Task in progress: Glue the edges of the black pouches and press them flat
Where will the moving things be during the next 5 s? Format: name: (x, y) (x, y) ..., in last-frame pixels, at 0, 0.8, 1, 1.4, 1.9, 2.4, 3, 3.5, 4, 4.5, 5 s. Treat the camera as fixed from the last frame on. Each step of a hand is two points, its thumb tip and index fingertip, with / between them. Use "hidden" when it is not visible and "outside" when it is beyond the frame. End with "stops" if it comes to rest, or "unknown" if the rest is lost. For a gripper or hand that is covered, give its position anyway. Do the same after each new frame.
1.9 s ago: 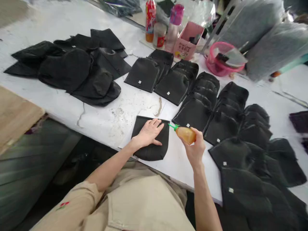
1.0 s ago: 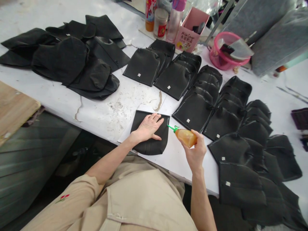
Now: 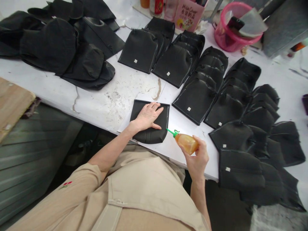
glue squeeze bottle with green nozzle: (187, 143) (185, 153) (184, 155) (184, 157) (185, 156) (184, 155) (186, 154) (201, 155) (194, 154) (187, 150) (186, 151)
left hand: (160, 126)/(163, 109) (159, 137)/(161, 135) (159, 137)/(160, 135) (158, 137)/(161, 135) (158, 137)/(161, 134) (159, 137)/(161, 134) (160, 136)/(161, 132) (167, 129)/(164, 128) stops
right hand: (181, 144)/(192, 137) (180, 154)/(191, 147) (178, 157)/(190, 149) (179, 159)/(189, 151) (181, 158)/(191, 150) (181, 157)/(190, 149) (183, 154)/(192, 147) (203, 159)/(204, 149) (190, 156)/(202, 151) (182, 153)/(196, 148) (181, 153)/(194, 148)

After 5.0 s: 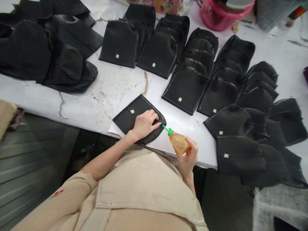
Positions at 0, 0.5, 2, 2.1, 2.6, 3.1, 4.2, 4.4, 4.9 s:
glue squeeze bottle with green nozzle: (180, 143) (182, 143) (181, 149) (180, 150) (178, 154) (176, 155) (174, 156) (182, 155) (195, 158)
black pouch with small white label: (140, 119) (140, 119) (142, 117) (142, 117) (142, 117) (142, 117) (142, 118) (143, 118) (148, 122)
left hand: (160, 122)/(156, 122) (160, 122)/(157, 121) (154, 132)/(157, 124) (154, 132)/(157, 124) (154, 132)/(156, 124) (152, 135)/(157, 124) (152, 134)/(157, 125) (155, 133)/(159, 123) (160, 134)/(161, 121)
right hand: (175, 146)/(186, 139) (176, 146)/(188, 139) (176, 151)/(188, 142) (175, 152)/(187, 143) (173, 156)/(185, 147) (171, 157)/(183, 148) (169, 159)/(179, 148) (180, 156)/(187, 148) (193, 160)/(200, 153)

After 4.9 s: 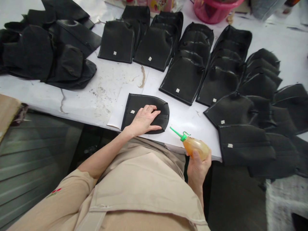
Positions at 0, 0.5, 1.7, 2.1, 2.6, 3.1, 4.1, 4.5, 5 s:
glue squeeze bottle with green nozzle: (196, 148) (186, 149) (184, 152) (184, 151) (175, 153) (171, 152) (163, 148) (153, 145) (145, 144)
left hand: (158, 127)/(159, 113) (160, 124)/(160, 112) (160, 124)/(159, 112) (160, 124)/(159, 112) (161, 124)/(159, 112) (161, 124)/(159, 112) (127, 118)/(124, 116) (129, 120)/(126, 123) (129, 120)/(126, 123)
right hand: (194, 149)/(201, 143) (181, 151)/(195, 145) (177, 154)/(192, 148) (177, 153)/(191, 147) (169, 154)/(183, 146) (165, 154)/(179, 145) (157, 151)/(168, 139) (151, 148)/(155, 137) (145, 147)/(146, 135)

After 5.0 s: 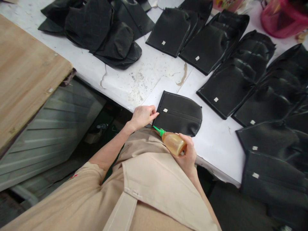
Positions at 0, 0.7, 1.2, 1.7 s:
glue squeeze bottle with green nozzle: (174, 143) (188, 155) (188, 154) (172, 147)
right hand: (170, 145)/(179, 135) (180, 156)/(197, 147) (181, 155)/(197, 148) (171, 148)/(179, 138)

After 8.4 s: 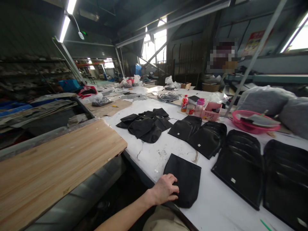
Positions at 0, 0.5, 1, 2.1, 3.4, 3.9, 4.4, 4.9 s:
glue squeeze bottle with green nozzle: hidden outside outside outside outside (260, 228) (242, 207) (228, 191)
black pouch with small white label: (182, 180) (182, 177) (183, 169) (182, 166) (188, 165) (187, 178) (187, 176) (187, 175)
left hand: (178, 199)/(176, 192) (177, 168)/(177, 170) (180, 143)/(180, 144) (186, 166)/(187, 163) (193, 146)/(192, 147) (200, 173)/(199, 170) (196, 183)/(203, 173) (196, 182)/(204, 174)

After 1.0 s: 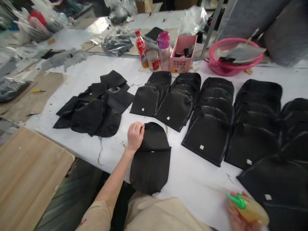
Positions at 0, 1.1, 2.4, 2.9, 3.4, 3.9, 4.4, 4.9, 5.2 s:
glue squeeze bottle with green nozzle: (252, 211) (235, 191) outside (219, 203) (206, 188) (194, 175) stops
black pouch with small white label: (151, 158) (152, 151) (142, 180) (158, 161) (158, 159) stops
left hand: (143, 127)/(144, 128) (156, 149)/(158, 143) (149, 143)/(149, 145) (171, 150)/(171, 146) (168, 161)/(174, 149) stops
right hand: (257, 217)/(244, 195) (237, 193)/(229, 183) outside/(229, 223) (218, 203)/(223, 198) unknown

